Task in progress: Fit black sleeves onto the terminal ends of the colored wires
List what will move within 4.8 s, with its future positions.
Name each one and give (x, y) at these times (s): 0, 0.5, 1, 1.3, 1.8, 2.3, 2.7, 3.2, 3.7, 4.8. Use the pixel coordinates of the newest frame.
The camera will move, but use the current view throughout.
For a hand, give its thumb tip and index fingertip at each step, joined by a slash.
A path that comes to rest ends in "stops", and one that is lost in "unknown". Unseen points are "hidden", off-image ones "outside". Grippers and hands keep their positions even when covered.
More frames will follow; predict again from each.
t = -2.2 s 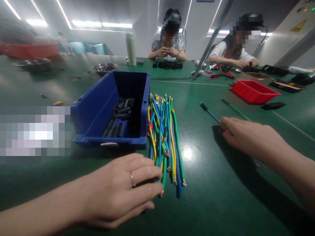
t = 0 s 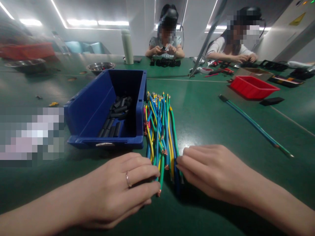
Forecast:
green-yellow wire with ring terminal: (176, 138) (176, 139) (183, 139) (184, 140) (184, 140) (190, 134) (180, 143) (172, 165) (168, 181) (177, 161)
left hand: (149, 194)/(161, 189) (149, 194)/(161, 189) (149, 194)/(161, 189) (149, 193)/(161, 189) (149, 194)/(163, 189) (143, 196)/(165, 190) (148, 199)/(166, 190) (139, 165)/(156, 157) (144, 177)/(162, 180) (132, 160)/(154, 156)
right hand: (181, 167)/(186, 172) (179, 173)/(185, 181) (183, 150)/(184, 150) (184, 151)/(179, 143) (184, 157)/(176, 133) (184, 139)/(180, 134) (183, 152)/(172, 150) (177, 169)/(167, 171) (176, 188)/(175, 192) (185, 165)/(171, 152)

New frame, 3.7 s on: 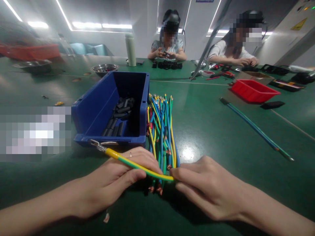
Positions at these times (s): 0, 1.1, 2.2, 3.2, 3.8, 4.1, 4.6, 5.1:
green-yellow wire with ring terminal: (170, 178) (178, 160) (179, 168) (187, 171) (193, 168) (191, 170) (194, 164) (196, 159)
left hand: (148, 174)/(164, 178) (136, 158)/(157, 155) (144, 168)/(163, 171) (141, 173)/(141, 186) (143, 165)/(133, 188) (140, 167)/(129, 188) (118, 134)/(120, 139) (130, 132)/(124, 134)
right hand: (177, 187)/(176, 191) (186, 164)/(173, 151) (182, 170)/(179, 165) (183, 176)/(176, 172) (183, 171)/(176, 168) (183, 172)/(176, 168) (190, 167)/(180, 154) (194, 163)/(181, 152)

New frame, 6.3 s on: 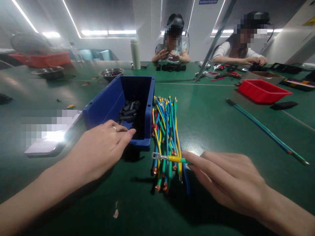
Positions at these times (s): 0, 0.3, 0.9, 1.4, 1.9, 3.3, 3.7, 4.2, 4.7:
black sleeve: hidden hidden hidden (143, 141) (146, 147) (154, 157) (154, 159) (153, 159) (156, 163)
left hand: (126, 139)/(132, 131) (125, 138)/(132, 133) (136, 131)/(133, 124) (140, 151)/(143, 135) (144, 152)/(150, 142) (148, 163)/(156, 153) (154, 164)/(158, 155) stops
right hand: (195, 168)/(184, 157) (194, 165)/(182, 155) (197, 164)/(186, 155) (197, 162)/(188, 154) (197, 161)/(188, 152) (195, 164)/(184, 154) (193, 166)/(182, 154) (196, 169)/(179, 155) (195, 172)/(177, 156)

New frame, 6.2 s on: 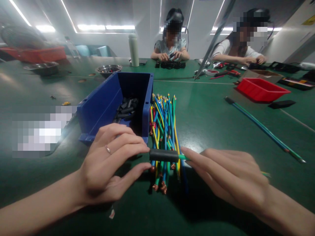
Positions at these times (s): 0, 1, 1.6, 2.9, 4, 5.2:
black sleeve: (164, 155) (166, 160) (165, 166) (166, 163) (165, 159) (164, 160)
left hand: (145, 159)/(147, 151) (146, 158)/(151, 155) (148, 164)/(155, 157) (146, 157)/(151, 156) (142, 154)/(149, 154) (142, 154)/(150, 149)
right hand: (197, 161)/(184, 150) (187, 168)/(178, 153) (188, 168)/(177, 155) (193, 166)/(179, 155) (191, 163)/(179, 156) (190, 164)/(178, 156)

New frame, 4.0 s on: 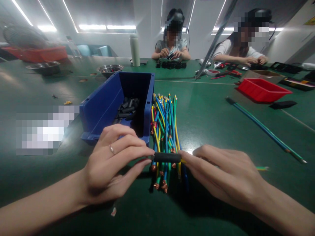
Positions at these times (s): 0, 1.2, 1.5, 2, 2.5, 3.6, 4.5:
green-yellow wire with ring terminal: (201, 161) (202, 161) (201, 161) (201, 163) (195, 165) (213, 149) (215, 151)
black sleeve: (167, 158) (166, 159) (166, 159) (165, 159) (157, 156) (187, 112) (197, 119)
left hand: (144, 153)/(151, 153) (144, 153)/(153, 148) (145, 154)/(154, 151) (143, 153)/(147, 161) (136, 149)/(138, 160) (155, 178)/(166, 174) (154, 174)/(166, 174)
right hand: (192, 163)/(181, 155) (192, 164)/(180, 155) (190, 163)/(179, 154) (189, 166)/(183, 161) (190, 166)/(186, 163) (203, 140)/(214, 153) (208, 145)/(211, 141)

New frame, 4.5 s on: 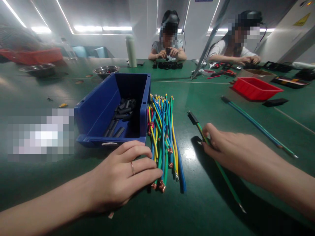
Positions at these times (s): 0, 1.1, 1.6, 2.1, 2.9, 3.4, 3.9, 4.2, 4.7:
green-yellow wire with ring terminal: (211, 149) (220, 131) (228, 127) (240, 123) (244, 121) (246, 119) (249, 120) stops
black sleeve: (193, 118) (198, 105) (204, 103) (218, 101) (221, 100) (224, 99) stops
blue wire: (179, 159) (179, 159) (179, 159) (179, 159) (179, 159) (179, 159) (179, 159) (179, 159) (186, 155)
right hand: (204, 144)/(207, 139) (215, 133)/(219, 135) (220, 129)/(224, 129) (230, 130)/(234, 123) unknown

